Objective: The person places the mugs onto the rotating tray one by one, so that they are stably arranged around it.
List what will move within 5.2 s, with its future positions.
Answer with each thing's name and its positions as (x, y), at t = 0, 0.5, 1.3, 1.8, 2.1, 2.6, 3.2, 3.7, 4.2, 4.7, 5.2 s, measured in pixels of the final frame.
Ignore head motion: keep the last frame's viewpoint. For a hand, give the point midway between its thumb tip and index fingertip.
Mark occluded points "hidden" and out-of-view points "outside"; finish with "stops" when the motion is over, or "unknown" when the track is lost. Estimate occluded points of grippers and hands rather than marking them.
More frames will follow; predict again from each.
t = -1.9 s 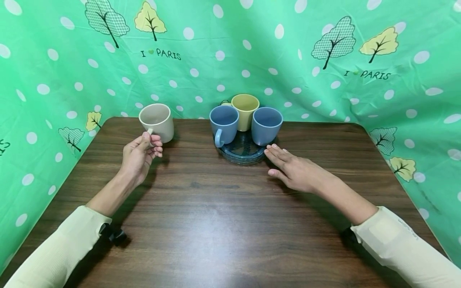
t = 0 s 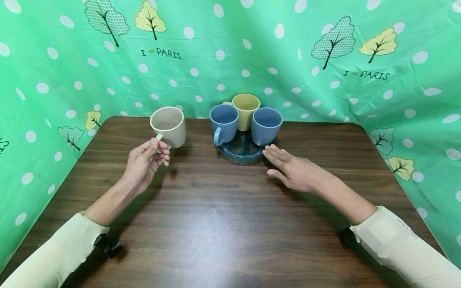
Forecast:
beige mug: (169, 127) (175, 132) (185, 139) (192, 141) (196, 142) (201, 145) (209, 145) (218, 144) (223, 144) (228, 144) (232, 142)
left hand: (167, 142) (171, 147) (179, 158) (185, 161) (189, 163) (193, 166) (201, 166) (210, 165) (215, 164) (220, 163) (224, 161)

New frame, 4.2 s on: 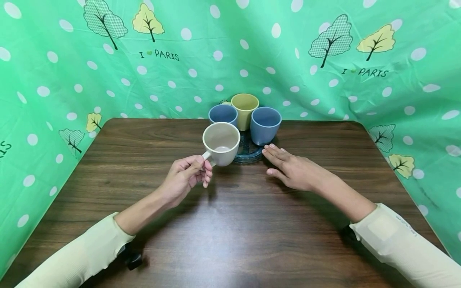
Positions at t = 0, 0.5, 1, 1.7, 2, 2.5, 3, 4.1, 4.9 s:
beige mug: (222, 144) (227, 143) (231, 142) (234, 143) (235, 139) (237, 138) (238, 135) (244, 137) hidden
left hand: (214, 164) (219, 163) (223, 161) (227, 161) (229, 159) (233, 157) (236, 154) (236, 145) unknown

